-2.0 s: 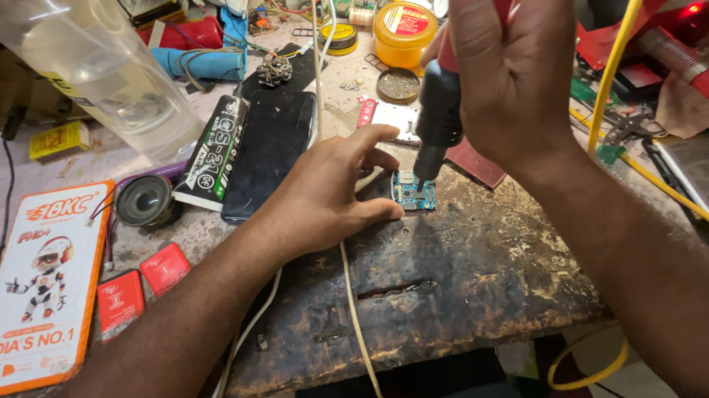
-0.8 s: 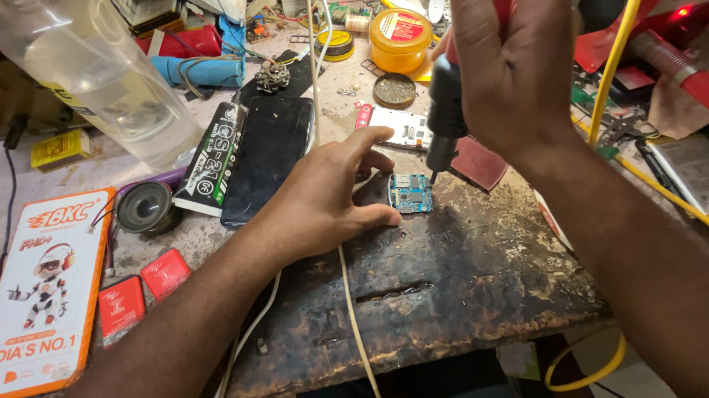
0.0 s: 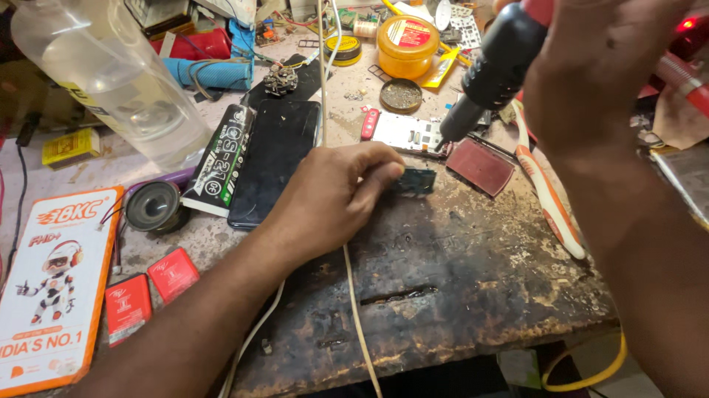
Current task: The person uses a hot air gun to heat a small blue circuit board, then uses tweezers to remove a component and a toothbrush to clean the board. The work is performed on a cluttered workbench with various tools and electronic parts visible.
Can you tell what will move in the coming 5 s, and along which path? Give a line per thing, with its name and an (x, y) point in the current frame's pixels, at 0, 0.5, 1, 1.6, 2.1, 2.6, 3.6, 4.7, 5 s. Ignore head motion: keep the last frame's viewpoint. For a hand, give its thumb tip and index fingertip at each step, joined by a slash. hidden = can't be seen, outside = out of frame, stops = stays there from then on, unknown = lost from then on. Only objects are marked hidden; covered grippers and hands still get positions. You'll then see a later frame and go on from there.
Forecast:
red and black hot air gun: (518, 33) (472, 65) (442, 85) (435, 86) (427, 95) (425, 72) (418, 68) (444, 64) (451, 77)
left hand: (395, 172)/(396, 164) (387, 167)/(386, 167) (365, 135)/(358, 145) (365, 126)/(364, 131) (357, 135)/(354, 137) (371, 140)/(366, 139) (366, 137)/(371, 135) (360, 163)/(372, 133) (382, 180)/(378, 137)
right hand: outside/(593, 25) outside/(509, 57) (490, 20)/(490, 38) (475, 18)/(477, 32) (465, 33)/(462, 28) (460, 7)/(453, 45) (451, 7)/(448, 34) outside/(470, 41) (486, 12)/(489, 51)

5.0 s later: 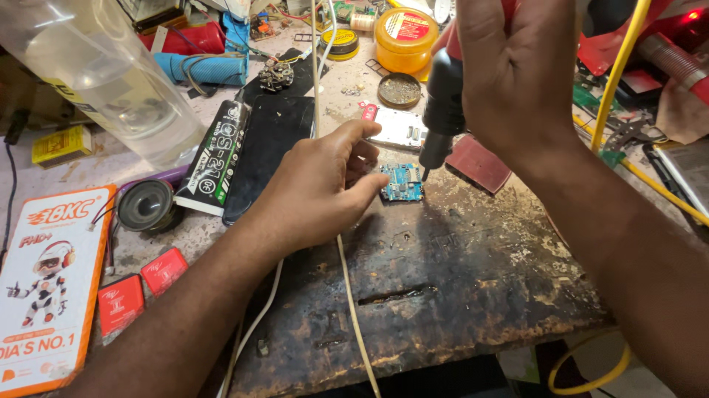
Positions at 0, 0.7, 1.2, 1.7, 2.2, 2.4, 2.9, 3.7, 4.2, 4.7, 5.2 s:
red and black hot air gun: (450, 71) (434, 81) (440, 73) outside outside outside outside outside outside outside outside
small blue circuit board: (401, 182) (401, 182) (401, 182) (401, 182) (400, 194) (398, 195) (398, 197) (396, 205) (394, 205) (402, 203) (404, 203)
orange and white toothbrush: hidden hidden hidden (530, 172) (530, 172) (530, 172) (530, 172) (530, 172) (530, 172) (523, 141) (542, 170)
left hand: (380, 177)/(376, 133) (360, 171)/(374, 126) (373, 172)/(375, 126) (386, 214)/(381, 141) (397, 227)/(387, 150) (396, 233)/(386, 155) (394, 233)/(404, 150) (393, 252)/(395, 187) (381, 235)/(390, 188) (392, 236)/(395, 188) (401, 240)/(405, 174)
right hand: (486, 3)/(489, 44) (466, 11)/(459, 37) outside/(474, 33) outside outside outside/(628, 4) (612, 246)/(600, 214) (669, 51)/outside (559, 79)/outside (546, 183)/(539, 162) (508, 149)/(497, 129)

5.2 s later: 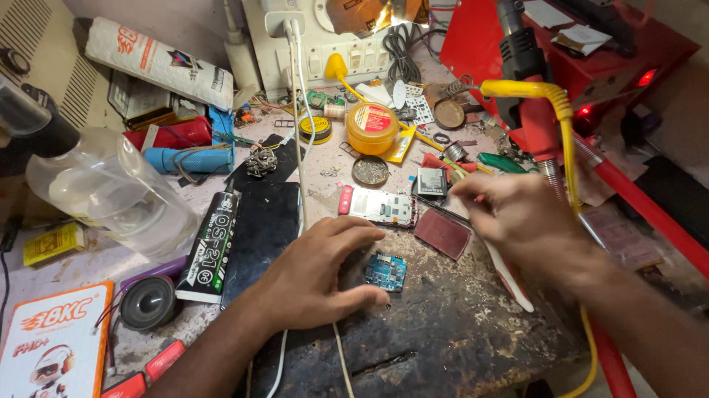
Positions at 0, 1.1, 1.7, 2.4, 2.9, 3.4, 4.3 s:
orange and white toothbrush: (495, 254) (495, 254) (495, 254) (495, 232) (537, 191) (518, 202) (518, 202)
left hand: (383, 299)/(381, 237) (241, 161)/(245, 150) (62, 122)/(121, 157) (317, 245)/(300, 232) (308, 240)/(301, 223) (320, 228)/(317, 220) (369, 251)/(367, 242)
right hand: (466, 205)/(455, 187) outside (454, 308)/(454, 288) (494, 248)/(492, 219) (537, 215)/(542, 189) (528, 307)/(520, 274) (504, 262)/(499, 248)

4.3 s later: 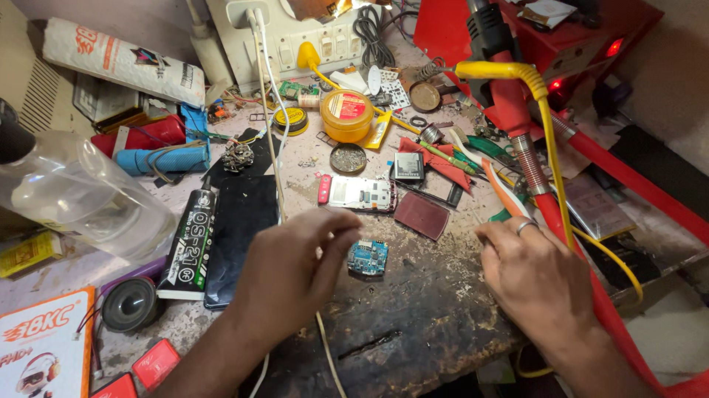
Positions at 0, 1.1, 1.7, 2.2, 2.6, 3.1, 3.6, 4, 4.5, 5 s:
metal tweezers: hidden (519, 187) (541, 252) (509, 284) (489, 283) (489, 281) (492, 271) (497, 263) (487, 239) (488, 244)
red cloth: (441, 164) (404, 187) (394, 192) stops
left hand: (352, 238)/(350, 230) (384, 255)/(372, 186) (384, 250)/(386, 243) (396, 283)/(356, 219) (395, 308)/(373, 221) (393, 299)/(363, 246) (385, 283)/(369, 223) (383, 279)/(355, 197) (381, 282)/(354, 195) (385, 279)/(364, 197)
right hand: (488, 240)/(483, 227) (536, 184)/(557, 179) (470, 239)/(466, 229) (458, 279)/(455, 252) (439, 287)/(437, 266) (437, 286)/(435, 266) (444, 275)/(439, 253) (439, 271)/(443, 246) (433, 253)/(440, 232) (434, 256)/(443, 235)

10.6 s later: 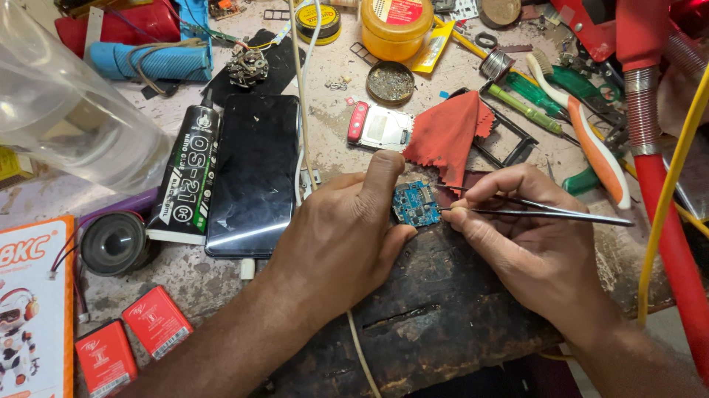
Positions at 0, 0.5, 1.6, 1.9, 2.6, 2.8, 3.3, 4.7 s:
metal tweezers: (537, 210) (536, 211) (544, 210) (547, 191) (540, 187) (533, 200) (526, 219) (546, 184)
left hand: (406, 230)/(398, 154) (406, 229)/(399, 156) (417, 237)/(403, 154) (413, 240)/(405, 155) (415, 245)/(401, 192) (414, 244)/(399, 195) (415, 242)/(398, 196) (420, 250)/(397, 200)
right hand: (461, 218)/(475, 199) (460, 219)/(471, 201) (469, 213)/(485, 190) (468, 207)/(489, 174) (463, 211)/(486, 175) (457, 214)/(479, 182) (454, 221)/(474, 196) (469, 209)/(493, 175)

